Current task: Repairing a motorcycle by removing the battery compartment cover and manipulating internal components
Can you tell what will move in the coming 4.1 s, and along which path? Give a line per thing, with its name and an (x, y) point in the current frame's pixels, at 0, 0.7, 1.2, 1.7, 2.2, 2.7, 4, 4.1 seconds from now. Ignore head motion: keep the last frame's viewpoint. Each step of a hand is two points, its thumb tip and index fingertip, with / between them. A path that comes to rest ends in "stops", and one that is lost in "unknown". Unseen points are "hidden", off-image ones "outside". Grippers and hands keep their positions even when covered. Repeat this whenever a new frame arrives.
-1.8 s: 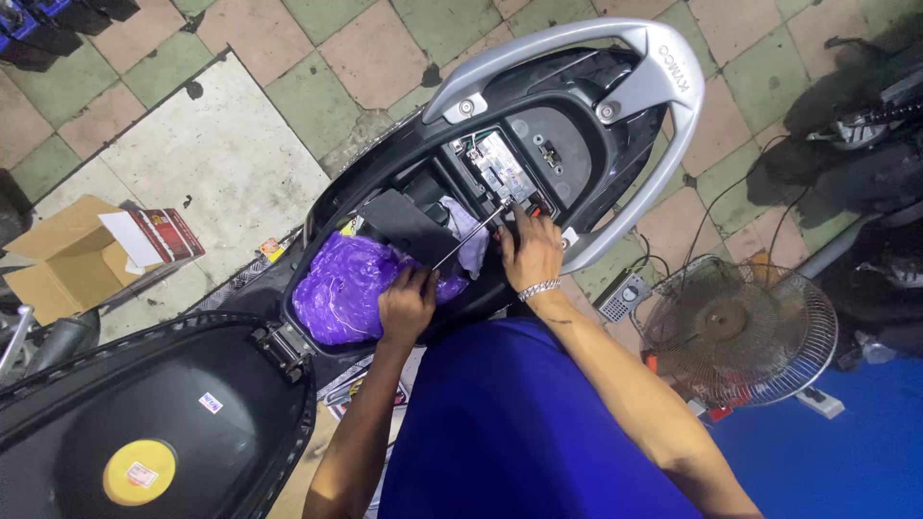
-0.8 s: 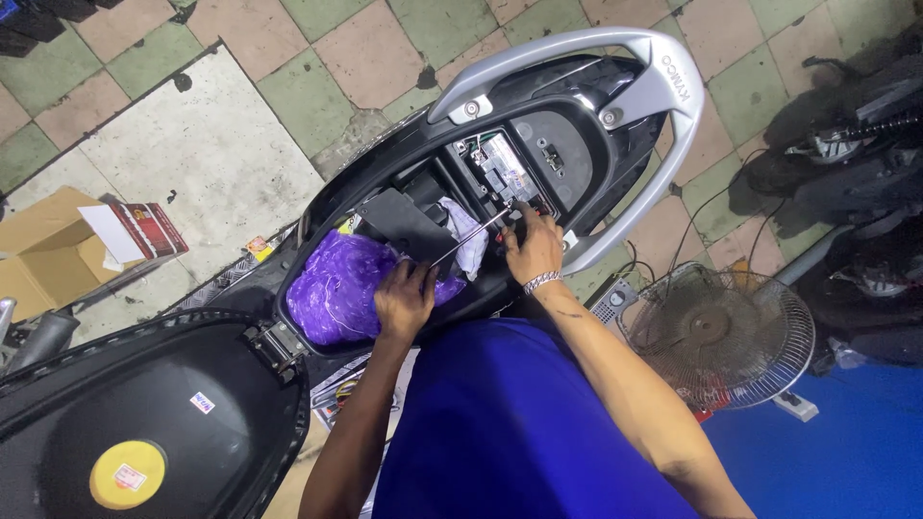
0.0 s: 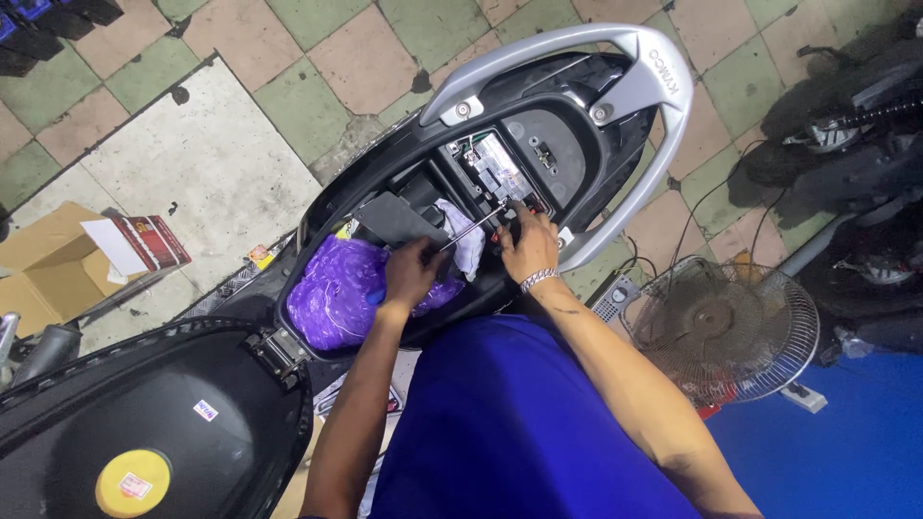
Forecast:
long blue-handled screwdriver: (443, 249) (435, 253) (437, 259) (440, 256) (437, 260) (410, 248) (427, 265) (427, 264)
left hand: (448, 253)/(436, 249) (471, 237)/(461, 232) (499, 219)/(488, 213) (507, 213)/(497, 207) (501, 215)/(498, 211) (494, 234)/(495, 225) (504, 223)/(499, 215) (504, 222)/(499, 215)
right hand: (501, 234)/(512, 206) (493, 239)/(509, 206) (494, 244)/(510, 208) (493, 242)/(509, 206) (495, 242)/(510, 205) (494, 247)/(510, 204) (506, 233)/(519, 223) (505, 233)/(518, 223)

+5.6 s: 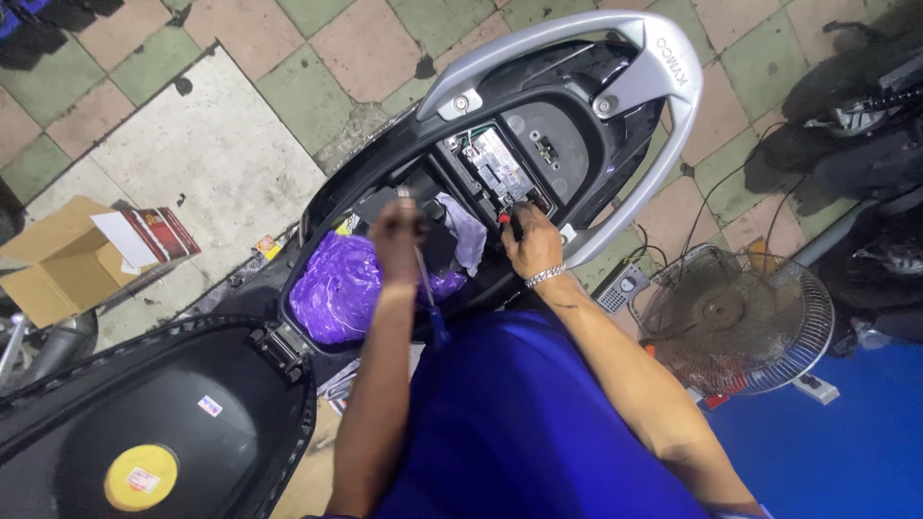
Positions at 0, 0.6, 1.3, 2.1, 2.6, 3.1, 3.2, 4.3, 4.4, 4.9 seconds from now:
long blue-handled screwdriver: (423, 270) (449, 271) (451, 269) (451, 266) (449, 260) (450, 256) (451, 256) (442, 248) stops
left hand: (409, 200)/(414, 209) (434, 298)/(434, 297) (438, 291)/(436, 286) (438, 286)/(437, 284) (439, 274)/(437, 274) (439, 274)/(436, 275) (439, 273)/(438, 276) (427, 264)/(436, 261) (428, 260)/(432, 263) (427, 256)/(436, 251)
right hand: (506, 227)/(513, 216) (508, 224)/(511, 214) (506, 223)/(508, 215) (508, 223)/(508, 214) (510, 226)/(510, 210) (512, 254)/(513, 216) (512, 252)/(515, 208) (516, 242)/(514, 204) stops

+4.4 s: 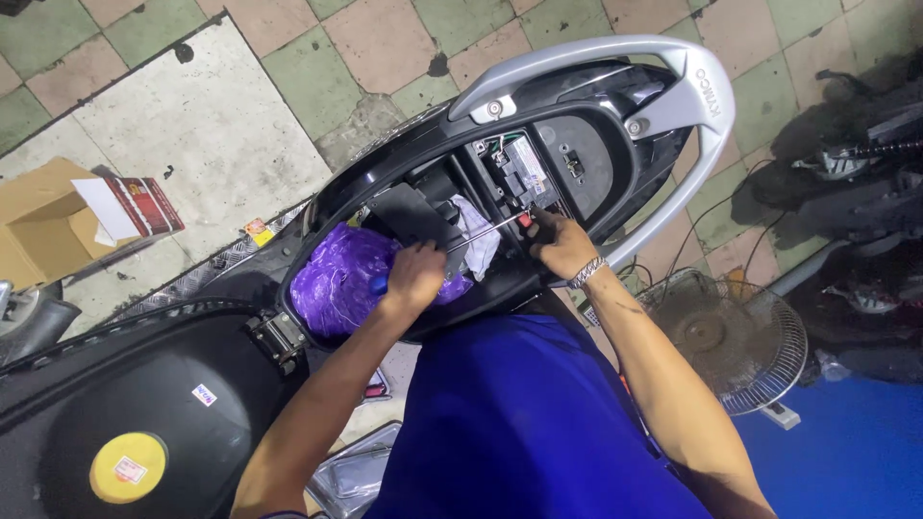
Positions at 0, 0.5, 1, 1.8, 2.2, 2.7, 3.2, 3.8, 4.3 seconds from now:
long blue-handled screwdriver: (448, 251) (452, 249) (456, 247) (459, 249) (461, 250) (461, 261) (462, 264) (455, 256) (455, 250)
left hand: (438, 261)/(441, 263) (438, 257)/(446, 252) (442, 258)/(448, 250) (447, 263)/(452, 262) (447, 262)/(452, 245) (461, 269)/(457, 257) (436, 304)/(428, 289) (427, 285)/(420, 275) (421, 279)/(422, 267)
right hand: (531, 250)/(530, 213) (532, 253)/(527, 229) (518, 258)/(515, 230) (525, 258)/(527, 216) (526, 255)/(528, 214) (484, 233)/(481, 241) (514, 250)/(510, 239) (536, 247)/(541, 224) (536, 250)/(541, 224)

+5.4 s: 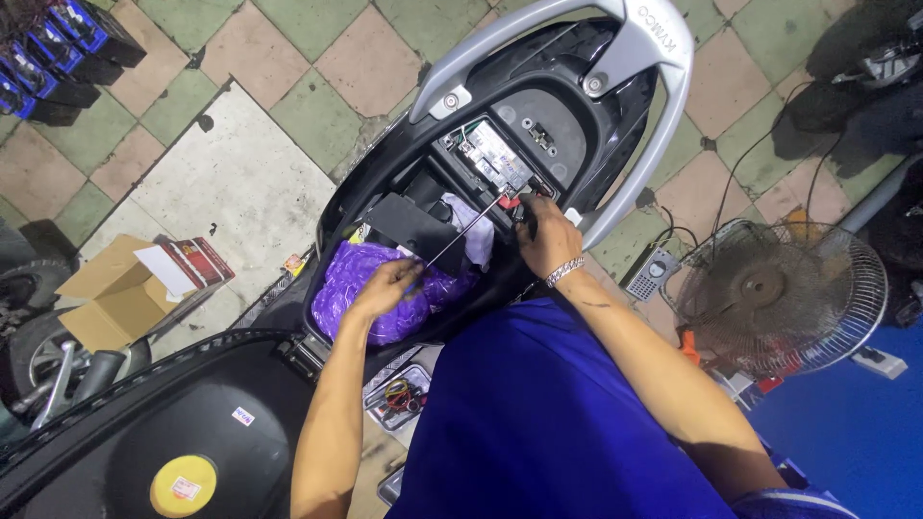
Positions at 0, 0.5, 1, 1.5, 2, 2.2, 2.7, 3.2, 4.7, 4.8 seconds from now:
long blue-handled screwdriver: (446, 248) (443, 244) (435, 250) (446, 239) (447, 236) (444, 240) (425, 297) (621, 455) (616, 410) (563, 389)
small yellow-handled screwdriver: hidden hidden hidden hidden hidden hidden hidden hidden (735, 499) (708, 467)
left hand: (417, 270)/(425, 273) (423, 265)/(424, 259) (433, 266)/(434, 265) (441, 251)/(438, 251) (444, 247)/(441, 250) (440, 244)/(438, 262) (436, 282)/(439, 280) (632, 453)/(621, 458) (657, 437)/(656, 428) (613, 412)/(609, 403)
right hand: (520, 230)/(520, 197) (520, 225)/(527, 205) (446, 228)/(446, 234) (448, 217)/(447, 226) (445, 217)/(444, 223) (449, 218)/(451, 229) (469, 276)/(463, 272) (636, 485)/(633, 473) outside outside/(768, 492)

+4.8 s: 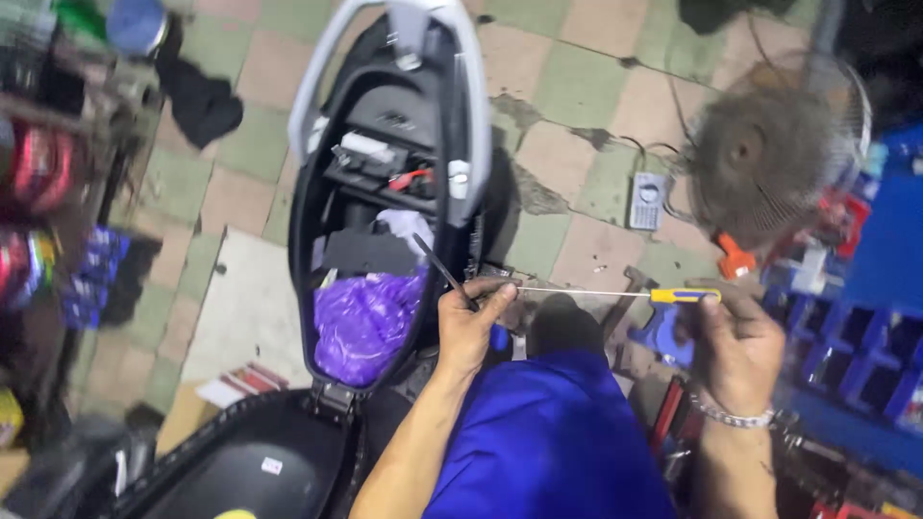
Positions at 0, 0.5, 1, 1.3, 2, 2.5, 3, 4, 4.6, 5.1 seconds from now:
long blue-handled screwdriver: (460, 290) (384, 282) (373, 292) (363, 292) (369, 291) (364, 291) (347, 282) (370, 259) (359, 257) (358, 250)
small yellow-handled screwdriver: (620, 293) (462, 150) (410, 158) (402, 162) (403, 163) (411, 147) stops
left hand: (513, 289)/(513, 284) (390, 280)/(396, 291) (389, 288)/(394, 308) (376, 288)/(382, 307) (375, 290)/(380, 300) (363, 271)/(362, 272) (379, 291)/(383, 285) (362, 296)/(357, 291) (348, 289)/(347, 286) (348, 284)/(343, 277)
right hand: (707, 300)/(695, 287) (430, 163)/(432, 164) (393, 166)/(394, 167) (389, 169)/(388, 169) (390, 169)/(398, 173) (397, 156)/(405, 159) stops

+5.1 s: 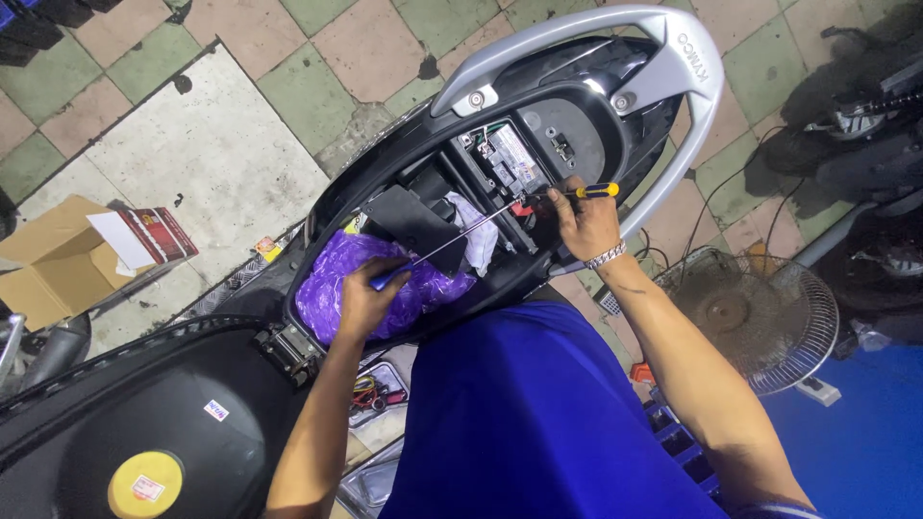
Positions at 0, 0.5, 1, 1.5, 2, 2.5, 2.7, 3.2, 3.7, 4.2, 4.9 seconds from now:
small yellow-handled screwdriver: (574, 193) (572, 198) (571, 195) (573, 181) (571, 183) (573, 174) (573, 176) (570, 177) (569, 177) (572, 178) (563, 194)
left hand: (416, 274)/(411, 261) (417, 279)/(413, 264) (424, 280)/(431, 273) (418, 284)/(428, 266) (422, 283)/(422, 271) (426, 285)/(426, 275) (422, 280)/(421, 285) (415, 284)/(423, 269) (421, 292)/(423, 275) (419, 290)/(422, 269) (410, 279)/(413, 292)
right hand: (551, 191)/(563, 203) (551, 195)/(562, 207) (549, 190)/(556, 204) (538, 182)/(548, 199) (536, 183)/(546, 200) (537, 180)/(545, 192) (535, 182)/(544, 194) (533, 181)/(543, 192) (534, 183)/(543, 193) (535, 185)/(544, 194) (531, 193)/(541, 204)

